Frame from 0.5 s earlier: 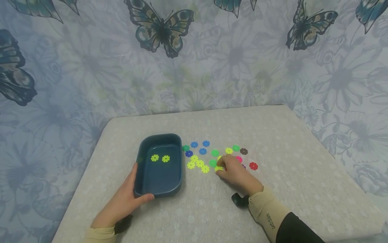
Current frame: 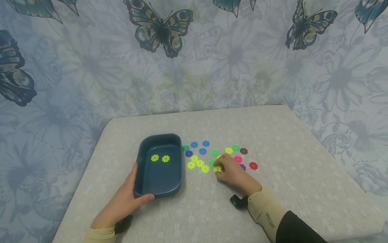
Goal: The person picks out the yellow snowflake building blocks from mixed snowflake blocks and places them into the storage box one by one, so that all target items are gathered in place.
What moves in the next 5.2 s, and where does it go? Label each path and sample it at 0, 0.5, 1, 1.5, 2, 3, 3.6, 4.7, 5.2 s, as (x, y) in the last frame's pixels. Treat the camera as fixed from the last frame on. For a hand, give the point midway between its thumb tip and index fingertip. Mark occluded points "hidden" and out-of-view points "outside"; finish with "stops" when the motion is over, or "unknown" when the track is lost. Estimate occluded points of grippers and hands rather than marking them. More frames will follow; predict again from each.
yellow snowflake block: (218, 169) (217, 168) (217, 168) (218, 169) (217, 169) (211, 138) (151, 142) (151, 168) (151, 167)
right hand: (210, 170) (210, 169) (210, 169) (210, 171) (210, 169) (204, 138) (145, 143) (146, 169) (146, 168)

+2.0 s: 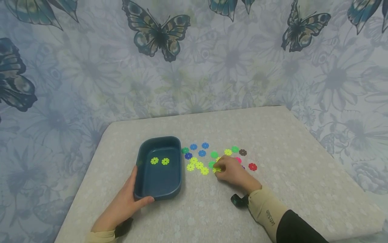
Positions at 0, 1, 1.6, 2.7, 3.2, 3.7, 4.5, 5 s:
yellow snowflake block: (216, 170) (210, 140) (150, 145) (150, 170) (151, 170) (155, 170) stops
right hand: (209, 170) (203, 140) (144, 146) (146, 172) (146, 171) (143, 151) (192, 166) (196, 170)

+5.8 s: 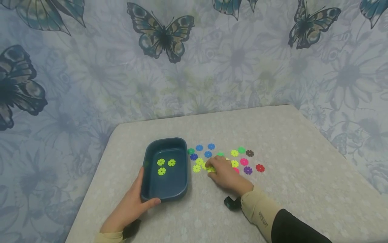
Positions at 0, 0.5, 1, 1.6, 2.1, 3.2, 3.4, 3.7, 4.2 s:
yellow snowflake block: (211, 170) (211, 171) (212, 173) (214, 173) (218, 151) (202, 136) (181, 137) (160, 152) (163, 164)
right hand: (202, 171) (203, 175) (206, 175) (206, 174) (211, 152) (194, 136) (174, 138) (152, 152) (156, 167)

